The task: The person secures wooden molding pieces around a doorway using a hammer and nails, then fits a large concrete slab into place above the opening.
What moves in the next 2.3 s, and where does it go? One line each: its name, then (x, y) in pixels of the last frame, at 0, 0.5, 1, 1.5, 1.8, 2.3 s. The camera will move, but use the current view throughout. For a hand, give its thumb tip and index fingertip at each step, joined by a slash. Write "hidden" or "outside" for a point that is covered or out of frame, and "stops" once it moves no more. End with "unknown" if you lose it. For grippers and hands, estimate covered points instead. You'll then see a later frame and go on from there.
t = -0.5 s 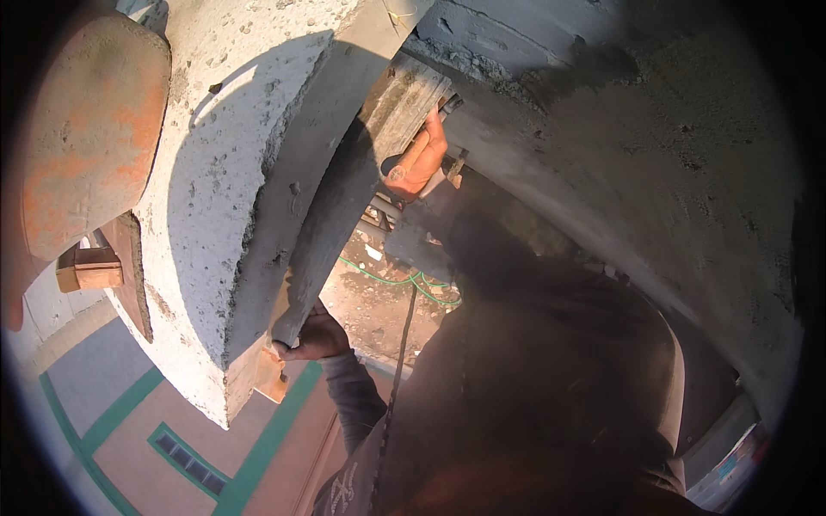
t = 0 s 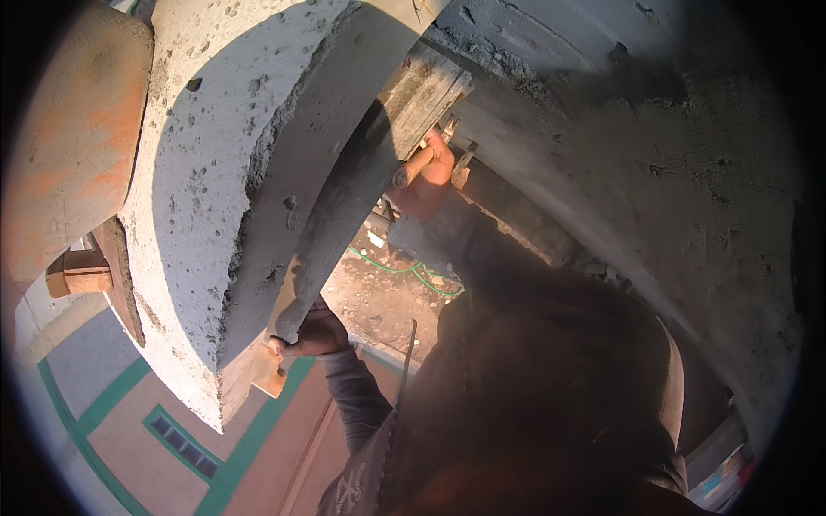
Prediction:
weathered wooden formwork board: (359, 177) (362, 169) (361, 167) (355, 170) (339, 158) (323, 164)
left hand: (271, 339)/(270, 291) (280, 325)/(279, 280) (284, 308)/(284, 271) (287, 305)/(289, 267) (292, 315)/(289, 272) (296, 311)/(278, 287)
right hand: (419, 132)/(392, 119) (430, 125)/(401, 114) (417, 129)/(402, 122) (420, 131)/(405, 124) (412, 126)/(401, 119) (438, 120)/(403, 108)

